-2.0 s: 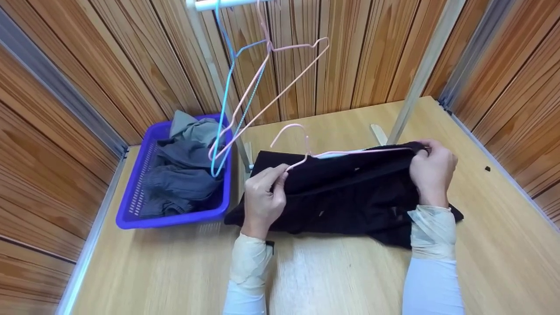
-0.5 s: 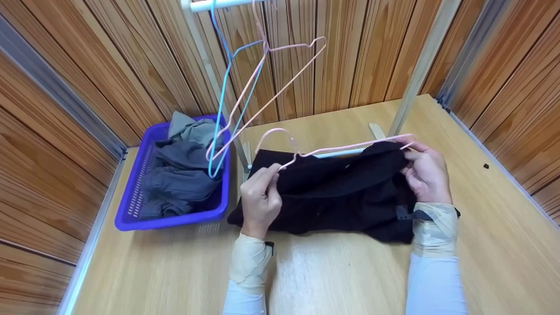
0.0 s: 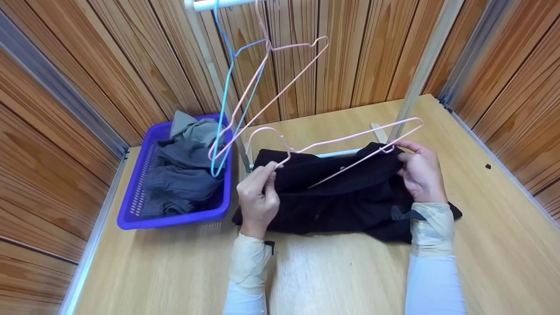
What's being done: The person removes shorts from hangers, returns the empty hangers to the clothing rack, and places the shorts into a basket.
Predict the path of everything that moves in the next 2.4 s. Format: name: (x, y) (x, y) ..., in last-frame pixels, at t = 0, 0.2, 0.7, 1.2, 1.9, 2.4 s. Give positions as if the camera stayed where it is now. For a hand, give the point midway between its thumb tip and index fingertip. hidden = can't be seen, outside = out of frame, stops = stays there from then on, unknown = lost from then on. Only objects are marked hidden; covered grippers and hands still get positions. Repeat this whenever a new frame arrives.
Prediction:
black shorts: (341, 196) (341, 196) (341, 201) (340, 204) stops
right hand: (397, 150) (395, 150) (381, 154) (372, 161) (382, 150) (444, 126)

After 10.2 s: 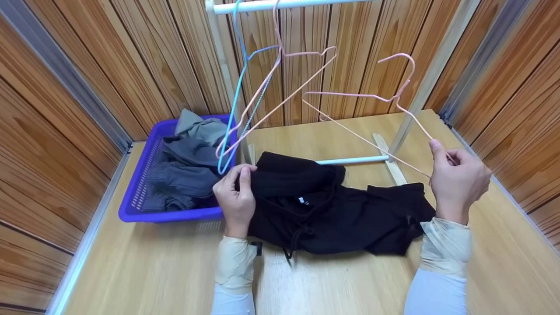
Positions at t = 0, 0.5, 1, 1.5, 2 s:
left hand: (255, 168) (273, 178) (273, 178) (269, 176) (240, 175)

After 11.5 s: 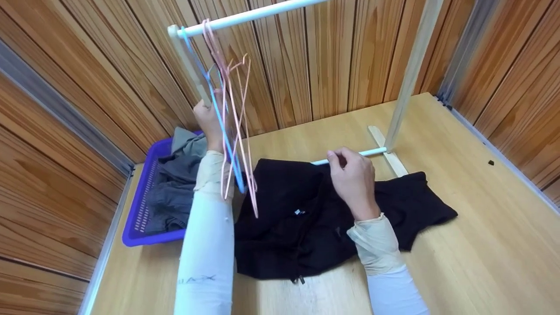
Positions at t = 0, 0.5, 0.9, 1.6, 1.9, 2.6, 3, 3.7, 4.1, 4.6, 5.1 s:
black shorts: (322, 220) (322, 220) (322, 220) (322, 220) (322, 220) (322, 220) (318, 225) (310, 231) (308, 235) (297, 238) (269, 243)
left hand: (220, 100) (220, 101) (218, 101) (187, 160) (159, 189) (134, 222) stops
right hand: (332, 156) (329, 162) (318, 169) (290, 211) (292, 216) (307, 212) (296, 227) (300, 236) (304, 239) (299, 238) (280, 234)

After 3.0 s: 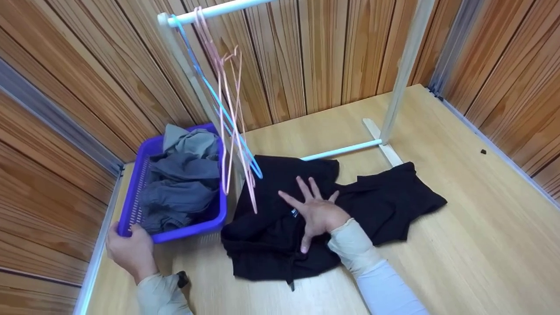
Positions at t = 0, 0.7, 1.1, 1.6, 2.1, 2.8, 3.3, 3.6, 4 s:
black shorts: (317, 219) (310, 226) (308, 229) (297, 233) (270, 239) (220, 255) (153, 250) (118, 204) hidden
right hand: (294, 222) (298, 231) (303, 234) (298, 233) (279, 230) (244, 246) (197, 235) (156, 190) unknown

